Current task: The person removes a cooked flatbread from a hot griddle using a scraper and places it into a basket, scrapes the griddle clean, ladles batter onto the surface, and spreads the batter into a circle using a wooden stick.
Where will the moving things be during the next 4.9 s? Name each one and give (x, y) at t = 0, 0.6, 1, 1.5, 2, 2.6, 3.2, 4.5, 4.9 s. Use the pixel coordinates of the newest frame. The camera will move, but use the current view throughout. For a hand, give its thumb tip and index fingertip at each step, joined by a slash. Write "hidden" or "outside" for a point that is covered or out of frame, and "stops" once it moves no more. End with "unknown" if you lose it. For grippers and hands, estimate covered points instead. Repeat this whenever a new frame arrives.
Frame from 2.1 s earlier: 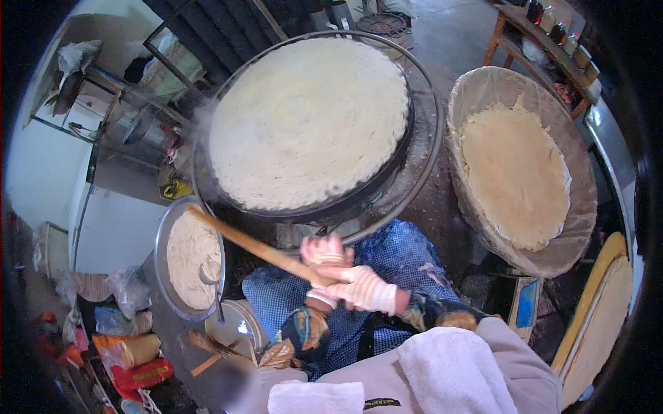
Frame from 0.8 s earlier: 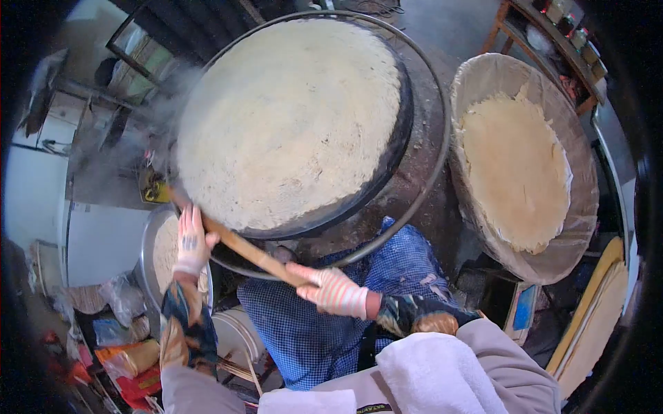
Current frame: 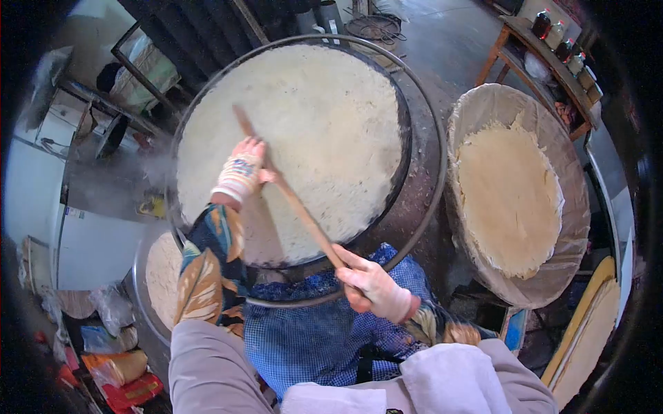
long flat wooden stick: (293, 202) (395, 222) (340, 219) (250, 279) (404, 201) (255, 253) (428, 149) hidden (259, 413)
left hand: (276, 177)/(261, 143) (407, 243)/(394, 182) (334, 210)/(315, 167) (215, 274)/(190, 245) (388, 194)/(380, 149) (221, 254)/(196, 223) (298, 317)/(293, 317) (204, 330)/(199, 326) (300, 342)/(266, 330)
right hand: (344, 272)/(335, 252) (443, 344)/(447, 317) (409, 317)/(392, 298) (292, 333)/(285, 308) (428, 318)/(425, 292) (303, 319)/(297, 295) (446, 223)/(443, 202) (510, 339)/(534, 329) (510, 350)/(515, 342)

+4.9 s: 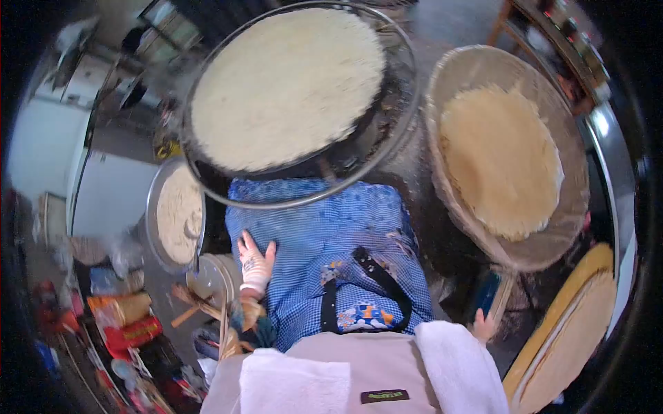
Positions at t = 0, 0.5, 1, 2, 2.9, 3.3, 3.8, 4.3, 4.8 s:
blue scraper: (485, 295) (268, 205) (275, 166) (284, 169) (276, 169) (239, 167) (208, 157) (196, 154) (204, 138)
large round flatbread: (287, 89) (287, 89) (287, 89) (279, 89) (280, 90) (265, 80) (257, 81) (250, 81) (261, 68)
left hand: (270, 248)/(244, 232) (261, 254)/(231, 242) (162, 199)/(153, 185) (254, 240)/(246, 229) (253, 237)/(234, 228) (244, 237)/(226, 231) (163, 194)/(147, 186) (206, 182)/(206, 182) (320, 248)/(311, 230)
right hand: (478, 312)/(484, 306) (319, 194)/(307, 177) (319, 152)/(317, 150) (321, 145)/(324, 145) (315, 141)/(310, 139) (280, 144)/(278, 143) (253, 139)/(248, 134) (243, 137)/(238, 132) (243, 127)/(247, 123)

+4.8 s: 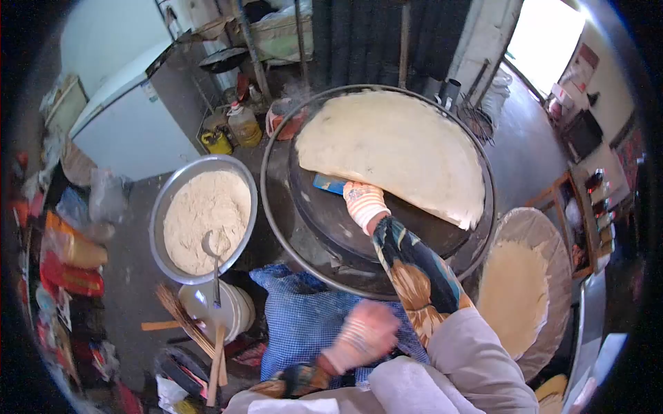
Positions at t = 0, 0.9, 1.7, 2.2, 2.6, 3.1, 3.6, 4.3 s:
blue scraper: (329, 184) (346, 178) (407, 278) (441, 340) (460, 408) (456, 401) stops
large round flatbread: (394, 150) (412, 175) (392, 184) (405, 215) (405, 215) (391, 230) (403, 248) (488, 290)
left hand: (387, 336)/(387, 319) (316, 308)/(301, 291) (306, 309)/(291, 293) (304, 312)/(296, 298) (291, 272)/(277, 256) (337, 235)/(326, 212) (357, 268)/(357, 249) (369, 343)/(378, 324)
right hand: (351, 192)/(353, 188) (352, 181)/(351, 179) (371, 204)/(372, 199) (431, 343)/(434, 336) outside (446, 386)/(450, 382) (436, 298)/(421, 289) (559, 287)/(558, 286)

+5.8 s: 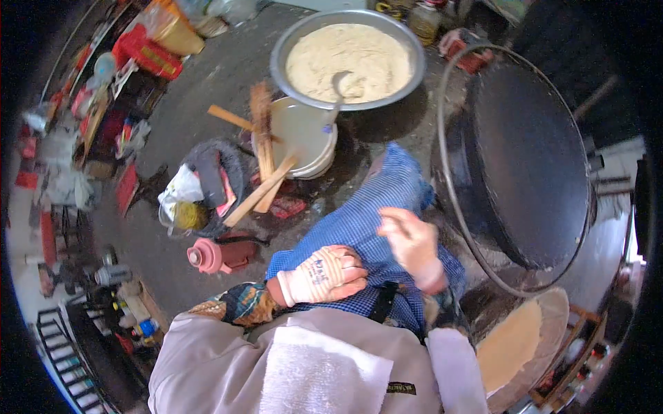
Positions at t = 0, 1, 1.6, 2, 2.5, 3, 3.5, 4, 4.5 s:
long flat wooden stick: (259, 193) (314, 205) (313, 184) stops
long curved wooden stick: (269, 195) (303, 163) (319, 157) (333, 155) (387, 192) (538, 271) (444, 110) (453, 114) (426, 101)
straw hand brush: (262, 132) (262, 132) (293, 181) (291, 165) (266, 126) stops
metal ladle with blue handle: (337, 101) (337, 101) (337, 101) (337, 101) (337, 101) (343, 97) (360, 92) (372, 81) (379, 100)
left hand: (357, 289)/(362, 279) (285, 169)/(285, 179) (291, 208)/(280, 169) (291, 205)/(284, 166) (272, 147)/(257, 122) (335, 120)/(338, 108) (353, 107)/(355, 108) (364, 90)/(362, 86) (371, 105)/(364, 114)
right hand: (392, 224)/(387, 213) (315, 179)/(314, 185) (319, 162)/(319, 170) (343, 176)/(349, 180) (410, 260)/(419, 260) (476, 292)/(471, 296) (386, 186)/(384, 188) (394, 180)/(392, 185) (379, 178)/(376, 180)

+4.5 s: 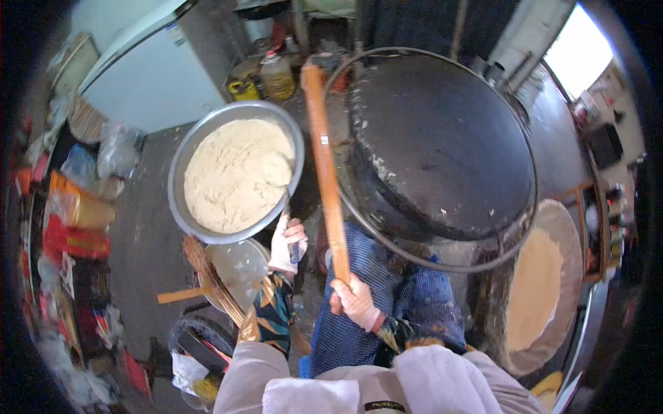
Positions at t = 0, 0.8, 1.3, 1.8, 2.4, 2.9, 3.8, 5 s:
long curved wooden stick: (327, 181) (545, 254) (493, 232) (503, 269) (509, 199) (523, 205) (419, 235) (470, 219)
metal ladle with blue handle: (286, 199) (240, 233) (424, 234) (464, 239) (419, 220) (432, 232) (221, 249) (226, 267)
round black griddle with ring rail: (440, 148) (440, 148) (440, 148) (440, 148) (440, 148) (440, 148) (440, 148) (421, 153)
left hand: (283, 216)/(283, 229) (223, 252)/(222, 257) (369, 290)/(384, 299) (433, 272)/(453, 254) (358, 248)/(386, 235) (369, 261)/(397, 246) (224, 257)/(217, 254) (401, 298)/(397, 273)
right hand: (335, 282)/(333, 283) (513, 288)/(509, 289) (439, 333)/(431, 325) (457, 331)/(450, 327) (473, 261)/(474, 264) (491, 257)/(490, 257) (441, 293)/(446, 293) (480, 275)/(486, 276)

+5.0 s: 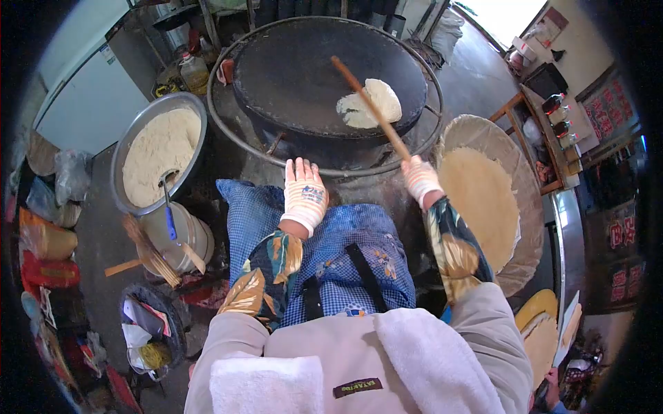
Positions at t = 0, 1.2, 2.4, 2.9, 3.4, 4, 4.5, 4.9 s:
long curved wooden stick: (373, 111) (386, 106) (392, 104) (384, 111) (377, 103) (377, 104) (390, 105) (379, 114)
left hand: (323, 189)/(311, 164) (257, 165)/(251, 147) (287, 174)/(275, 158) (306, 182)/(295, 159) (285, 172)/(278, 159) (277, 174)/(262, 149) (310, 191)/(301, 166) (285, 184)/(275, 161)
right hand: (403, 161)/(412, 165) (416, 158)/(425, 163) (414, 153)/(419, 159) (414, 163)/(421, 168) (416, 155)/(425, 159) (414, 155)/(424, 158) (418, 158)/(423, 163) (411, 160)/(413, 164)

